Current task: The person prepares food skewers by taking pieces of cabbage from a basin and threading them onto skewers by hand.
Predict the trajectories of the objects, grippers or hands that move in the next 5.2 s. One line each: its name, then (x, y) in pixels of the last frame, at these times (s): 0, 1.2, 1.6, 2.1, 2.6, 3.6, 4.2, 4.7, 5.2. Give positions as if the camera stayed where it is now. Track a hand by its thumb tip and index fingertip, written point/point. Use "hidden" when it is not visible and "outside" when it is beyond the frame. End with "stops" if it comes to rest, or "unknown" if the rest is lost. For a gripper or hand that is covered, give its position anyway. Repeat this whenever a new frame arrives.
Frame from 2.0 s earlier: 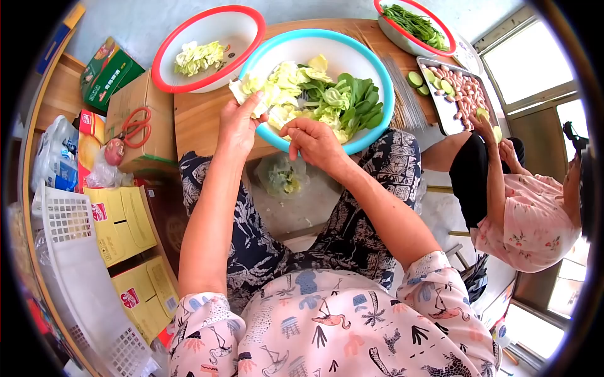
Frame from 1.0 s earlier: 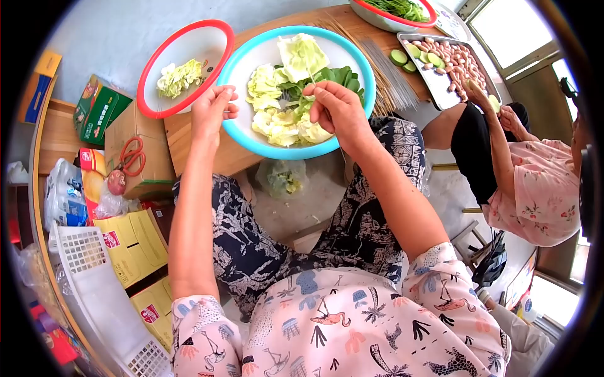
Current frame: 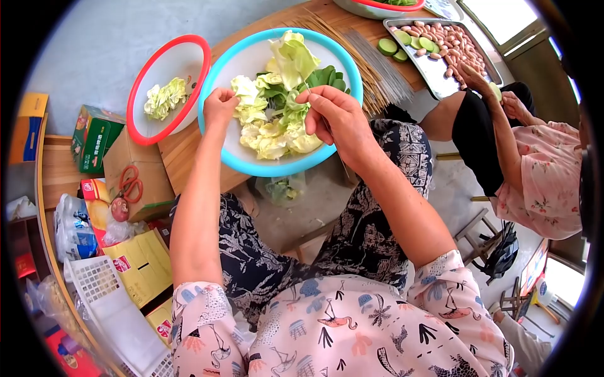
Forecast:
thin metal skewer: (311, 94) (328, 100) (319, 91) (289, 102) (254, 146) hidden (241, 167) stops
pale green cabbage leaf: (293, 59) (315, 52) (307, 49) (269, 65) (230, 126) hidden (226, 150) stops
whitish cabbage leaf: (247, 101) (258, 108) (252, 110) (264, 132) (193, 123) (176, 130) (179, 131) (182, 133) (186, 131)
left hand: (238, 98)/(234, 95) (241, 92)/(239, 86) (221, 118)/(227, 95) (247, 129)/(258, 117) (183, 128)/(187, 122) (169, 135)/(172, 124) (172, 135)/(175, 125) (175, 135)/(177, 126) (179, 134)/(179, 125)
right hand: (315, 95)/(301, 102) (329, 89)/(315, 94) (314, 87)/(307, 89) (272, 115)/(277, 103) (267, 147)/(255, 156) unknown

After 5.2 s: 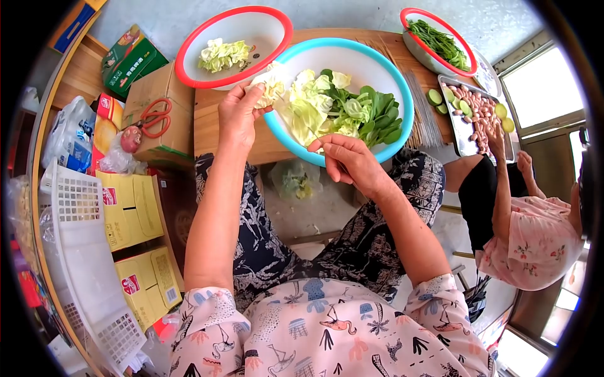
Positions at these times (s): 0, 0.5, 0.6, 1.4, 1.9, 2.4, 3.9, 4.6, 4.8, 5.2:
right hand: (328, 146)/(313, 153) (326, 149)/(311, 154) (326, 150)/(310, 156) (326, 146)/(310, 152) (325, 144)/(316, 142) (323, 144)/(313, 141) (323, 146)/(313, 145) (319, 140)/(309, 138) (321, 139)/(311, 137) unknown

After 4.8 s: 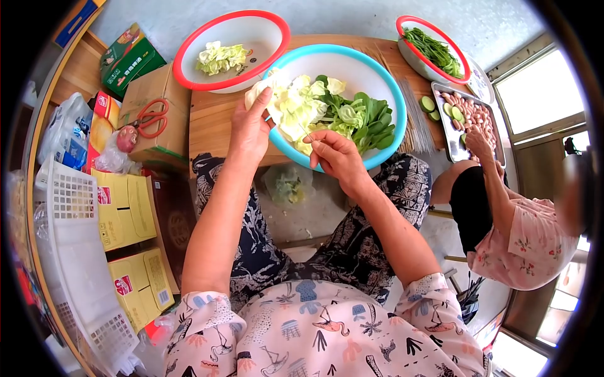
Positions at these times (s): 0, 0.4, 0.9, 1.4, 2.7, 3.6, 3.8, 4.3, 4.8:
thin metal skewer: (309, 137) (307, 138) (306, 139) (337, 113) (173, 71) hidden hidden hidden hidden
pale green cabbage leaf: (297, 114) (297, 115) (296, 115) (339, 84) (189, 42) hidden hidden hidden hidden
whitish cabbage leaf: (270, 93) (270, 94) (269, 94) (335, 58) (194, 33) hidden hidden hidden hidden
left hand: (266, 88)/(267, 82) (268, 89)/(269, 84) (268, 91)/(267, 86) (311, 134)/(312, 138) (179, 81)/(179, 83) (228, 90)/(227, 85) (258, 103)/(258, 97) (273, 117)/(274, 113) (282, 118)/(282, 116)

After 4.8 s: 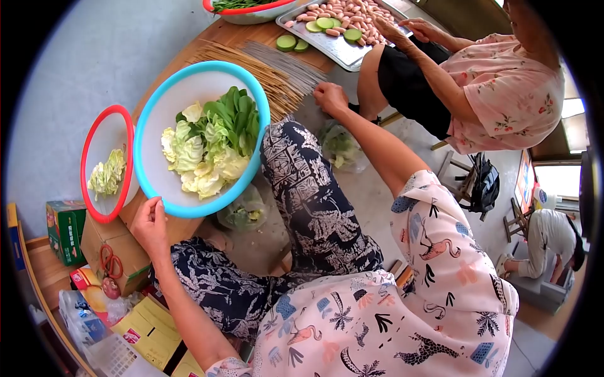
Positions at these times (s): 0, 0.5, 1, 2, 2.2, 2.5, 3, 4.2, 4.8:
thin metal skewer: (310, 85) (312, 99) (183, 251) (200, 143) (204, 146) (203, 142) (201, 146) (189, 162) (191, 158)
pale yellow cabbage leaf: hidden hidden (169, 185) (187, 149) (176, 151) (166, 151) (173, 163) (173, 182) (172, 175)
left hand: (159, 203)/(158, 199) (156, 203)/(157, 198) (175, 241)/(191, 236) (180, 161)/(172, 152) (166, 163)/(162, 153) (154, 173)/(150, 164) (155, 179)/(147, 166) (149, 185)/(145, 183) (167, 194)/(155, 184)
right hand: (315, 93)/(316, 95) (320, 97)/(317, 104) (220, 251)/(222, 254) (197, 133)/(192, 144) (199, 137)/(193, 147) (188, 143)/(190, 144) (187, 163)/(183, 148) (181, 174)/(185, 173) (179, 166)/(183, 164)

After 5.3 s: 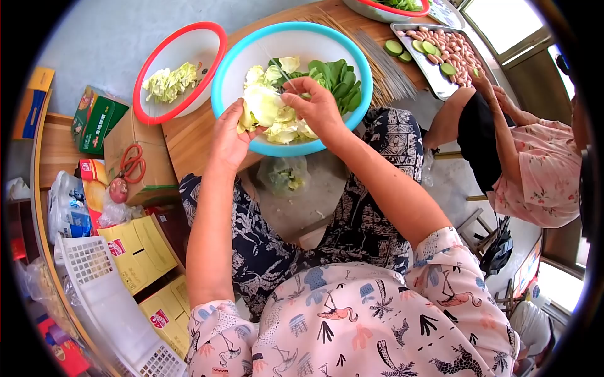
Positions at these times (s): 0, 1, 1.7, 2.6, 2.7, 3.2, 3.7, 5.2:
thin metal skewer: (296, 94) (296, 105) (303, 92) (296, 102) (293, 104) (293, 100) (300, 94) (268, 131)
pale yellow cabbage leaf: (261, 107) (275, 114) (262, 105) (271, 108) (268, 109) (275, 108) (275, 107) (206, 104)
left hand: (240, 99)/(252, 97) (266, 105)/(269, 98) (242, 99)/(245, 96) (256, 104)/(253, 95) (252, 102)/(249, 99) (263, 109)/(265, 101) (260, 101)/(247, 87) (210, 103)/(204, 96)
right hand: (282, 101)/(284, 93) (280, 108)/(287, 104) (288, 96)/(293, 96) (281, 102)/(283, 104) (280, 103)/(282, 105) (281, 103)/(283, 105) (287, 92)/(288, 97) (275, 135)/(264, 141)

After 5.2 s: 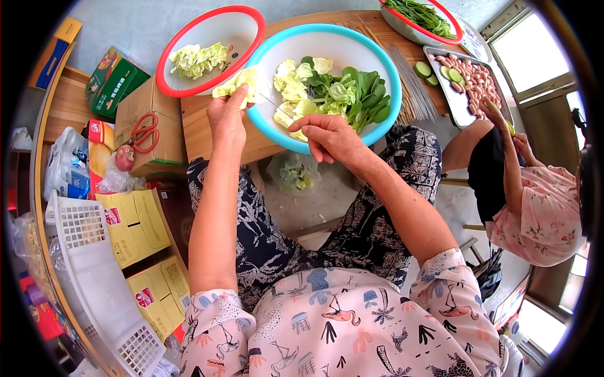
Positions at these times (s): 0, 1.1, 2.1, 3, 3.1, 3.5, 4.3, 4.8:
pale yellow cabbage leaf: (240, 86) (251, 93) (253, 92) (261, 91) (265, 90) stops
left hand: (245, 85)/(240, 78) (250, 90)/(253, 85) (249, 89)/(253, 83) (260, 89)/(253, 84) (263, 89)/(257, 85) (256, 85)/(256, 84) stops

